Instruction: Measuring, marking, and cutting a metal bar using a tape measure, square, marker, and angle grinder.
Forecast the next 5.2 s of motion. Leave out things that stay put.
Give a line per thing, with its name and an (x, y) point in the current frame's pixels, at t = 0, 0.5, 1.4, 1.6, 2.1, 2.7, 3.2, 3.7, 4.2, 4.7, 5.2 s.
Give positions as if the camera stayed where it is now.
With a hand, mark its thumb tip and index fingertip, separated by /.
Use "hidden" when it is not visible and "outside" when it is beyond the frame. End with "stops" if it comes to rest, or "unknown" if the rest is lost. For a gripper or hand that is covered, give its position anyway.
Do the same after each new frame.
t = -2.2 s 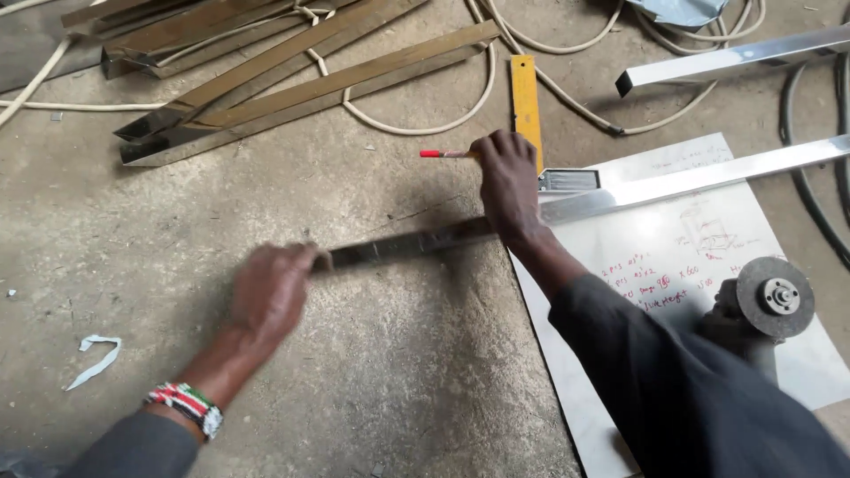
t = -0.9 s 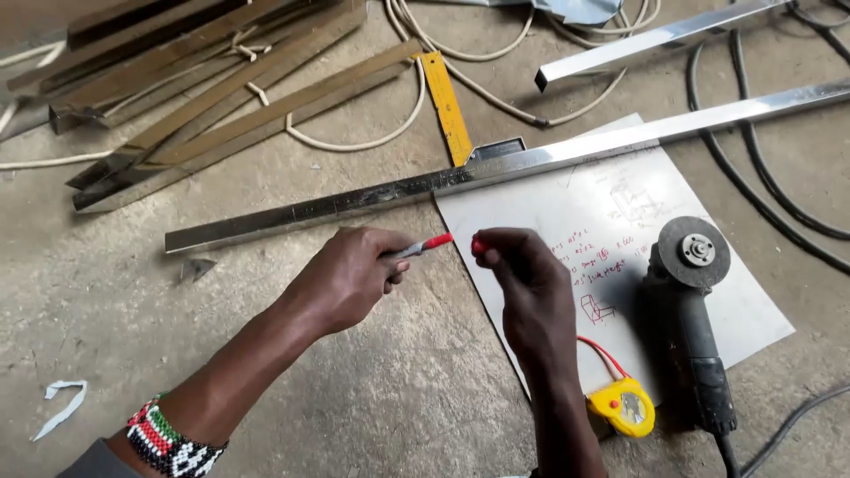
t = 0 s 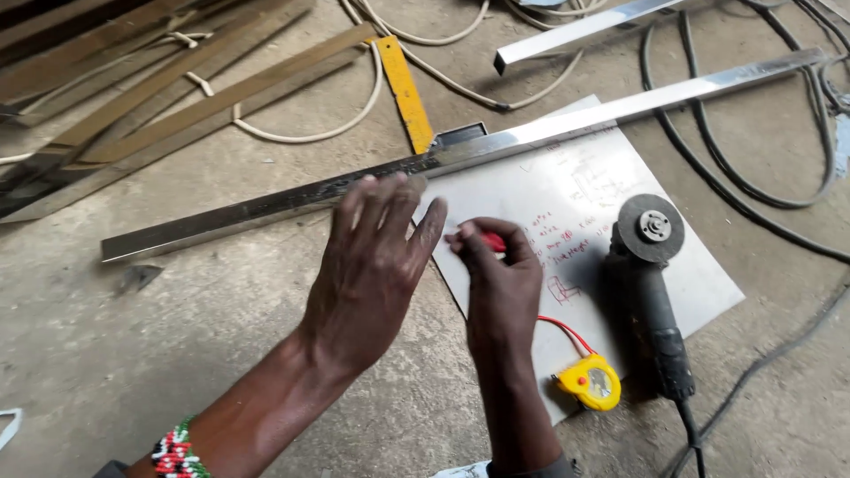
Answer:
long shiny square metal bar: (465, 151) (465, 151) (465, 151) (465, 151) (465, 151) (444, 163) (452, 170) (453, 183) (437, 191) stops
red marker pen: (475, 240) (597, 309) (484, 236) (484, 188) (455, 125) (448, 123) (515, 106) (536, 114) (561, 121) (562, 124) (545, 113)
yellow tape measure: (591, 382) (587, 385) (512, 292) (534, 248) (506, 180) (497, 163) (542, 141) (554, 143) (569, 143) (572, 142) (558, 154)
left hand: (391, 241)/(441, 195) (541, 415)/(561, 380) (238, 205)/(234, 197) (96, 246)/(96, 241) (90, 262)/(91, 247) (273, 204)/(271, 184) (336, 201)/(329, 198) (328, 239)/(324, 208) (338, 215)/(334, 215) stops
right hand: (463, 228)/(471, 227) (592, 349)/(588, 338) (483, 283)/(493, 272) (490, 226)/(494, 232) (477, 163)/(475, 159) (462, 125)/(472, 136) (530, 122)/(538, 124) (544, 135)/(553, 134) (555, 153)/(574, 137) (565, 159)/(579, 141) (554, 127)/(560, 128)

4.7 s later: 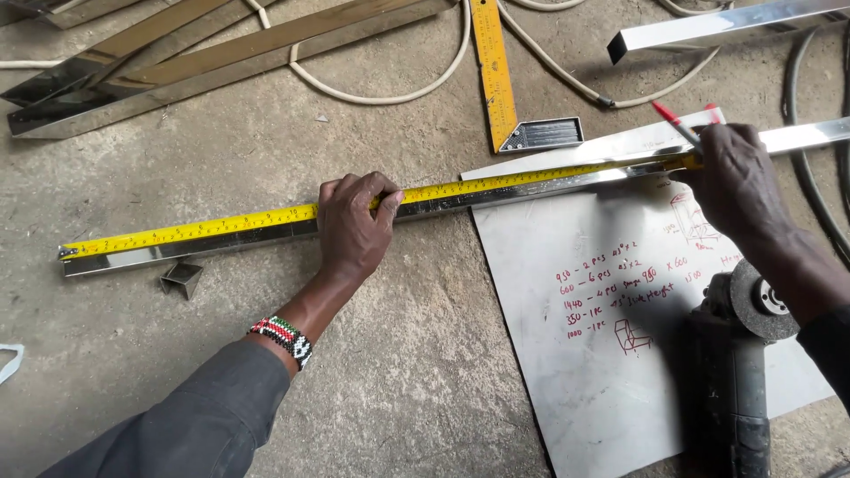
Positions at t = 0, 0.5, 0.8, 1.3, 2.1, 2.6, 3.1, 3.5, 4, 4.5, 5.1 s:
long shiny square metal bar: (518, 190) (519, 189) (524, 187) (525, 188) (526, 187) (531, 188) (532, 184) (520, 186) (511, 191) (532, 179) (556, 174)
red marker pen: (688, 133) (696, 120) (673, 162) (660, 165) (654, 169) (715, 173) (729, 164) (679, 275) (666, 368) (555, 404) (605, 404)
yellow tape measure: (701, 159) (714, 180) (714, 180) (714, 180) (714, 180) (714, 180) (700, 173) (657, 260) (639, 341) (628, 333) (628, 333)
yellow try square: (497, 85) (497, 85) (497, 85) (497, 85) (497, 85) (497, 85) (497, 85) (497, 85) (497, 85) (497, 85) (522, 52)
left hand: (400, 190)/(392, 200) (401, 189)/(393, 194) (405, 188)/(400, 193) (398, 188)/(394, 194) (402, 186)/(398, 194) (404, 188)/(398, 194) (400, 194)/(400, 198) (432, 262)/(481, 236) (322, 240)/(341, 223) (457, 202)/(439, 159) (581, 144)/(603, 98)
right hand: (677, 175)/(705, 158) (705, 141)/(710, 143) (664, 163)/(652, 136) (606, 160)/(613, 157) (605, 156)/(601, 164) (663, 146)/(648, 144) (631, 191)/(714, 164) (623, 277)/(672, 267) (611, 361)/(672, 349) (517, 389)/(560, 388) (594, 389)/(607, 385)

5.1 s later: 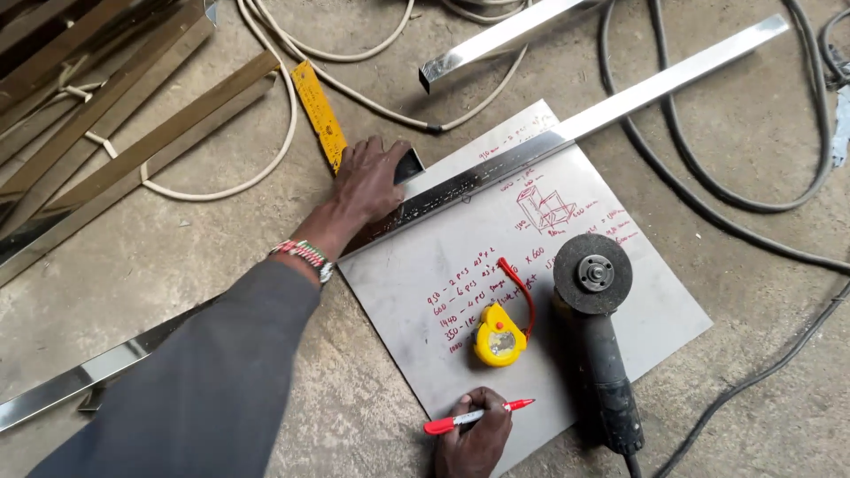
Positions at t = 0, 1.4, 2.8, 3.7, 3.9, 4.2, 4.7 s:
red marker pen: (475, 416) (466, 411) outside (440, 227) (429, 226) (420, 225) (432, 210)
yellow try square: (324, 126) (382, 189) (385, 219) (361, 193) stops
left hand: (401, 190)/(407, 144) (382, 279)/(391, 230) (367, 283)/(383, 241) (361, 287)/(377, 242) stops
right hand: (466, 404)/(475, 397) (460, 408)/(467, 402) outside (414, 219)/(419, 211) (403, 220)/(411, 211) (397, 223)/(404, 214) (410, 216)/(404, 201)

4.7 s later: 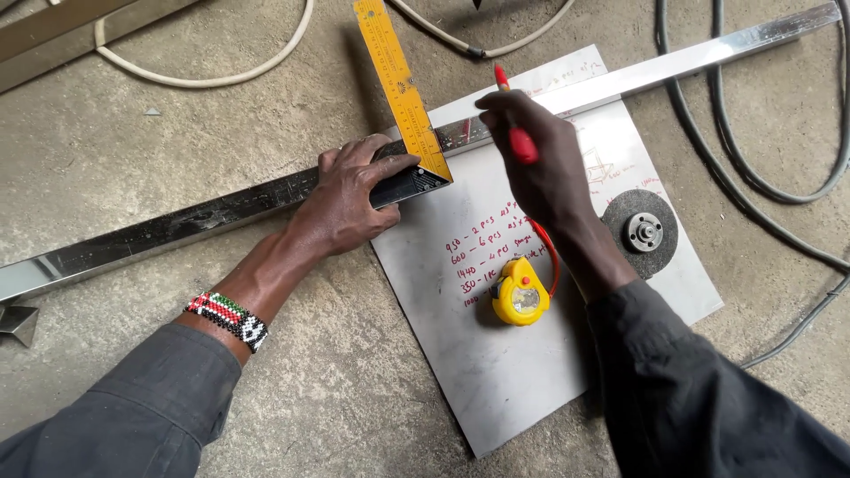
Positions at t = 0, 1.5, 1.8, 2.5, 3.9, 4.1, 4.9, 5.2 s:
long shiny square metal bar: (438, 139) (385, 173) (341, 182) (344, 182) (344, 186) (344, 186) (358, 186) (362, 211)
red marker pen: (513, 117) (462, 126) (399, 210) (431, 171) (361, 156) (362, 160) (406, 165) (411, 194)
yellow try square: (406, 101) (320, 182) (324, 171) (232, 167) (245, 161) (244, 162) (230, 173) (210, 190)
left hand: (389, 212)/(417, 160) (289, 273)/(275, 275) (352, 235)/(359, 224) (308, 238)/(300, 211) (335, 221)/(319, 205) (337, 221)/(320, 207) (293, 249)/(281, 220) (277, 265)/(262, 234)
right hand: (484, 120)/(478, 101) (429, 125)/(443, 133) (357, 211)/(371, 196) (411, 155)/(406, 131) (322, 163)/(331, 160) (322, 165)/(334, 163) (390, 190)/(386, 171) (395, 217)/(398, 205)

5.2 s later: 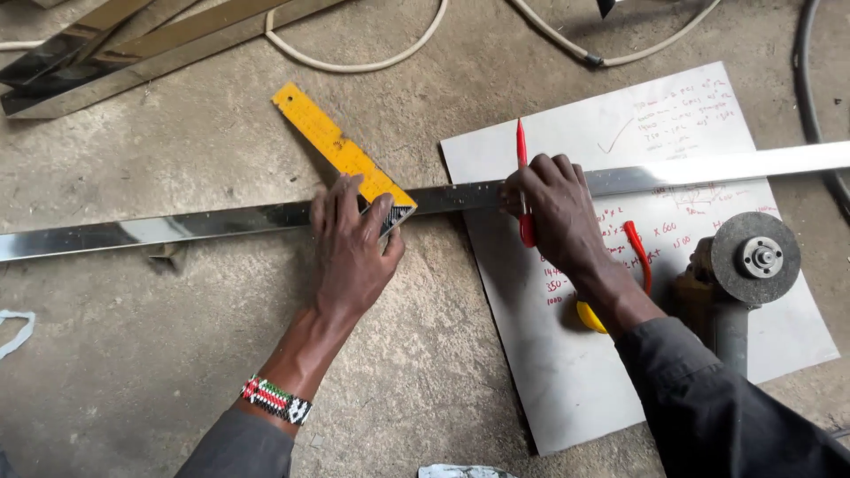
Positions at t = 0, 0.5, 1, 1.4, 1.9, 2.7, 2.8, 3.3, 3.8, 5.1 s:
long shiny square metal bar: (471, 197) (480, 189) (509, 196) (509, 196) (509, 196) (508, 207) (512, 208) (495, 210) stops
red marker pen: (523, 186) (590, 177) (619, 174) (561, 192) (552, 222) (564, 209) (603, 207) (708, 184) (583, 161) (533, 160)
yellow try square: (351, 159) (432, 155) (466, 151) (472, 152) (471, 151) (457, 170) (461, 180) (570, 183) (552, 188) (564, 162)
left hand: (391, 234)/(386, 203) (416, 250)/(450, 229) (448, 248)/(485, 215) (457, 251)/(485, 222) (452, 247)/(486, 219) (452, 250)/(464, 225) (436, 248)/(432, 214) (526, 243)/(529, 252) (539, 221)/(535, 231) (532, 216)/(526, 227)
right hand: (503, 207)/(510, 194) (561, 204)/(572, 185) (610, 154)/(573, 141) (534, 176)/(534, 177) (527, 215)/(527, 225) (545, 220)/(555, 202) (561, 214)/(583, 193) (681, 159)/(682, 164) (562, 151)/(544, 152) (502, 173)/(514, 177)

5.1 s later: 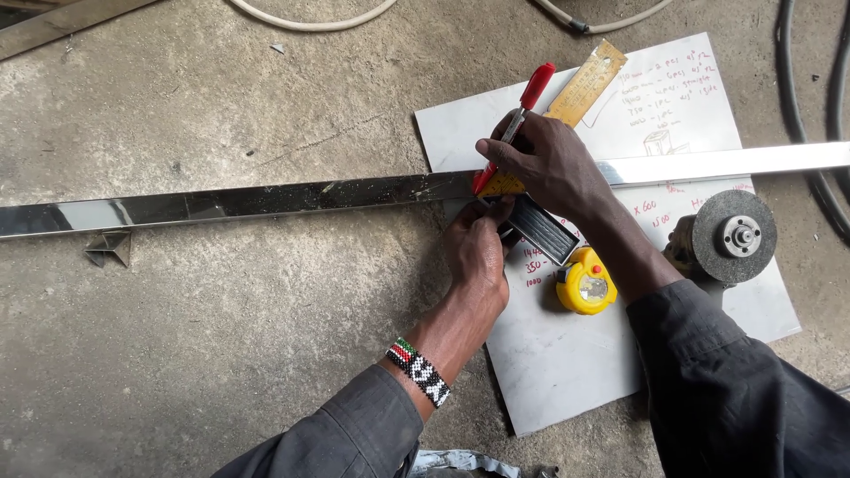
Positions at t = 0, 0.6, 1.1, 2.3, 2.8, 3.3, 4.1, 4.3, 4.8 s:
red marker pen: (514, 127) (569, 107) (753, 316) (575, 348) (528, 328) (503, 351) (558, 392) stops
yellow tape measure: (587, 284) (587, 284) (587, 284) (587, 284) (587, 284) (587, 284) (603, 290) (622, 358) (614, 356)
yellow try square: (547, 130) (529, 155) (529, 227) (489, 257) stops
black angle grinder: (717, 266) (717, 266) (717, 266) (717, 266) (717, 266) (717, 266) (810, 424) (765, 376) (744, 362)
left hand: (512, 189)/(506, 202) (509, 198)/(502, 188) (464, 276)/(461, 264) (443, 275)/(476, 277) (468, 284)/(497, 277) (497, 334)/(522, 339) (597, 343)/(618, 299) (654, 362)/(638, 358) (570, 465)/(630, 401)
right hand: (481, 142)/(494, 147) (524, 114)/(535, 125) (747, 293)/(708, 292) (598, 354)/(570, 331) (544, 359)/(556, 347) (515, 364)/(504, 367) outside/(742, 389) (769, 401)/(686, 370) (755, 368)/(713, 330)

